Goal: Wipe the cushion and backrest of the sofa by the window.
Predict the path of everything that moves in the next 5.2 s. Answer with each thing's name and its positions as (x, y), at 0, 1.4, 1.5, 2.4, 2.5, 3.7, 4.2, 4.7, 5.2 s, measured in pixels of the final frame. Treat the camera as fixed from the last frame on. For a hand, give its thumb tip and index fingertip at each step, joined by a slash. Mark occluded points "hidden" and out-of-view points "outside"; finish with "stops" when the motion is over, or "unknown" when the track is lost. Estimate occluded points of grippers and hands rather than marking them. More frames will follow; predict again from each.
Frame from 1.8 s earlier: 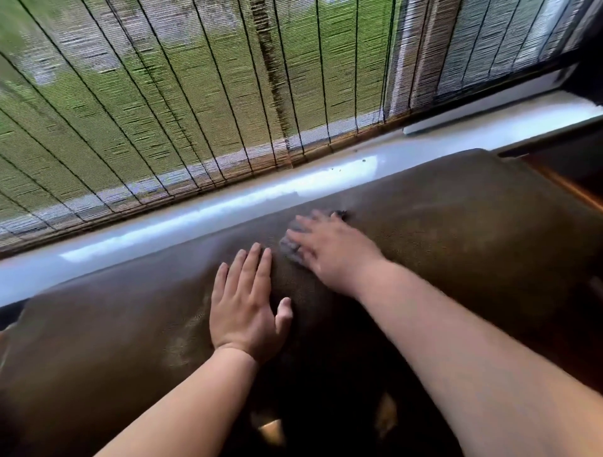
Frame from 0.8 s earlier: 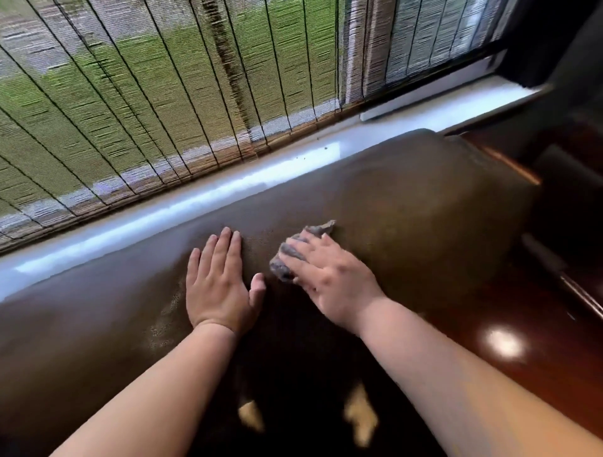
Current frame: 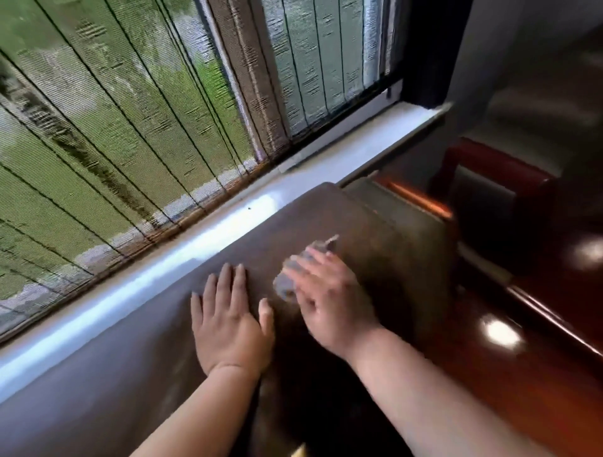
gray cleaning cloth: (301, 269) (345, 243) (342, 270) (335, 335) (337, 341) (369, 348) (385, 325) (397, 324) (367, 351)
left hand: (262, 299)/(236, 269) (263, 301)/(240, 268) (263, 300)/(241, 267) (316, 335)/(336, 293) stops
right hand: (307, 278)/(296, 264) (335, 260)/(334, 239) (335, 290)/(334, 263) (342, 347)/(368, 332) (330, 352)/(368, 341) (369, 347)/(395, 352) (390, 321)/(408, 310) (402, 317)/(417, 318) (355, 346)/(384, 336)

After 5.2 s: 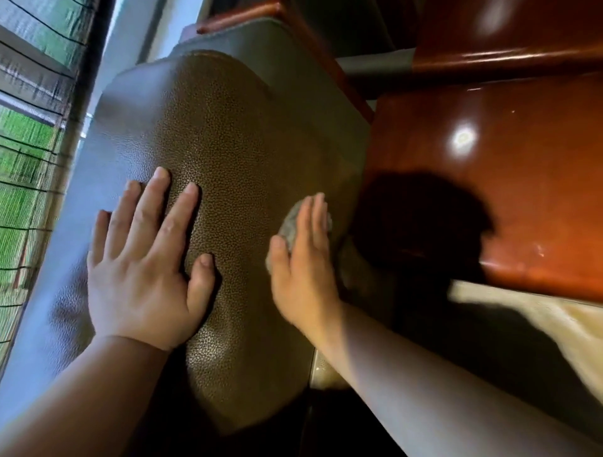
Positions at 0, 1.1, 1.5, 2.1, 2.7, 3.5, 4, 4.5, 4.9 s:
gray cleaning cloth: (297, 226) (307, 251) (253, 248) (301, 291) (232, 388) (279, 412) outside outside outside
left hand: (205, 252)/(184, 184) (205, 249)/(185, 184) (176, 249)/(165, 189) (134, 402)/(103, 330) (140, 402)/(103, 332) outside outside outside outside
right hand: (276, 231)/(308, 198) (304, 255)/(323, 225) (249, 259)/(265, 216) (296, 300)/(314, 273) (218, 410)/(255, 349) (272, 433)/(300, 396) outside/(155, 456) outside outside

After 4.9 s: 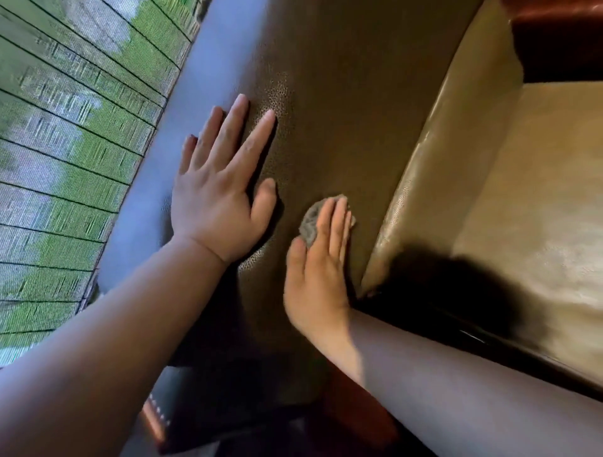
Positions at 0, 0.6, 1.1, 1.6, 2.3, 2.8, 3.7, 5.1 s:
gray cleaning cloth: (318, 221) (351, 235) (376, 238) (401, 189) (458, 59) (467, 43) (498, 87) (379, 255)
left hand: (267, 181)/(264, 117) (268, 188)/(258, 121) (294, 176)/(300, 101) (374, 38)/outside (394, 76)/(399, 26) (391, 78)/(398, 24) (379, 93)/(402, 31) (401, 81)/(402, 34)
right hand: (299, 234)/(332, 199) (337, 248)/(367, 215) (370, 249)/(383, 215) (393, 203)/(408, 170) (452, 65)/(466, 46) (455, 52)/(466, 36) (495, 88)/(509, 79) (373, 270)/(377, 237)

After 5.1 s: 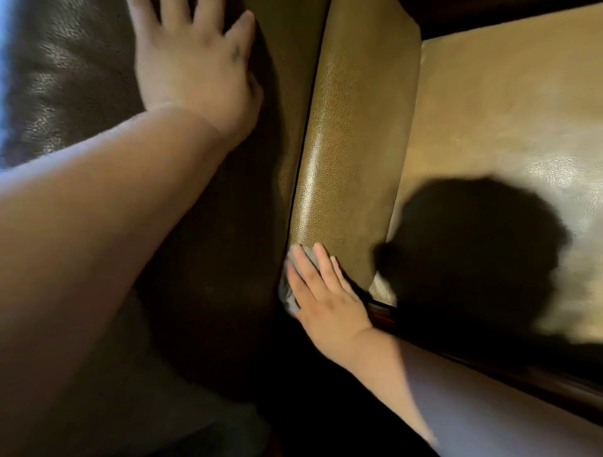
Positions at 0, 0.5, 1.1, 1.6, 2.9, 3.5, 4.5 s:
gray cleaning cloth: (298, 279) (372, 194) (399, 53) (418, 52) (388, 185) (367, 254) hidden
left hand: (248, 78)/(231, 17) (359, 156)/(347, 109) (358, 169)/(346, 117) (361, 175)/(354, 125) stops
right hand: (294, 298)/(292, 259) (370, 195)/(382, 165) (399, 51)/(410, 35) (421, 53)/(424, 48) (380, 199)/(394, 171) (363, 256)/(387, 239) unknown

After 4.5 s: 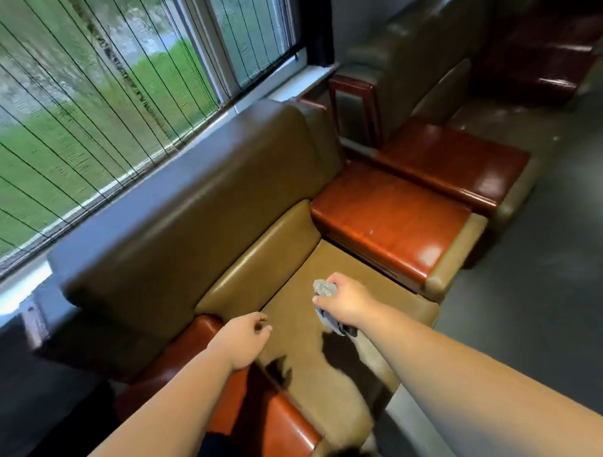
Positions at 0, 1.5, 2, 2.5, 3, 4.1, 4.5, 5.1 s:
gray cleaning cloth: (328, 303) outside outside outside outside (523, 153) (517, 154) (530, 159)
left hand: (269, 326)/(266, 316) outside outside outside outside (512, 147)/(505, 153) stops
right hand: (315, 298)/(327, 292) outside outside outside outside (528, 152)/(529, 147) (509, 158)/(518, 146) (526, 168)/(521, 155)

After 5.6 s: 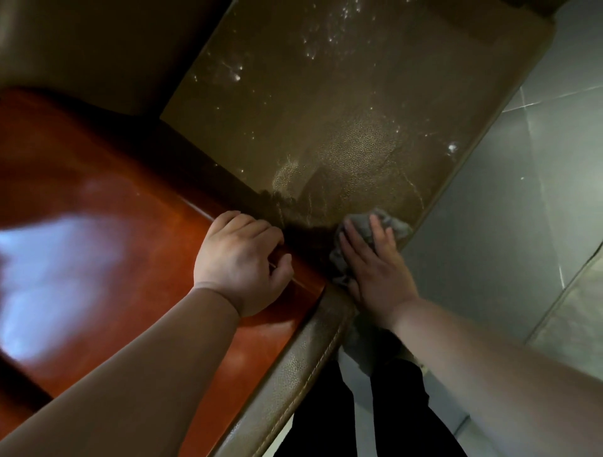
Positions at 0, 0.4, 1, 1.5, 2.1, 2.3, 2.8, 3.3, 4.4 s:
gray cleaning cloth: (366, 240) (381, 211) (383, 210) (405, 188) (474, 86) (440, 147) (460, 111) (451, 77) (428, 21)
left hand: (285, 254)/(275, 247) (287, 255)/(277, 251) (287, 255)/(278, 251) (373, 182)/(353, 139) (357, 145)/(319, 123) (358, 143)/(319, 121) (360, 142)/(320, 120) (346, 124)/(303, 106) (343, 132)/(303, 111)
right hand: (347, 273)/(346, 228) (355, 250)/(358, 200) (355, 237)/(370, 188) (392, 216)/(397, 166) (458, 105)/(484, 52) (425, 182)/(424, 127) (427, 143)/(438, 100) (437, 95)/(443, 52) (414, 34)/outside

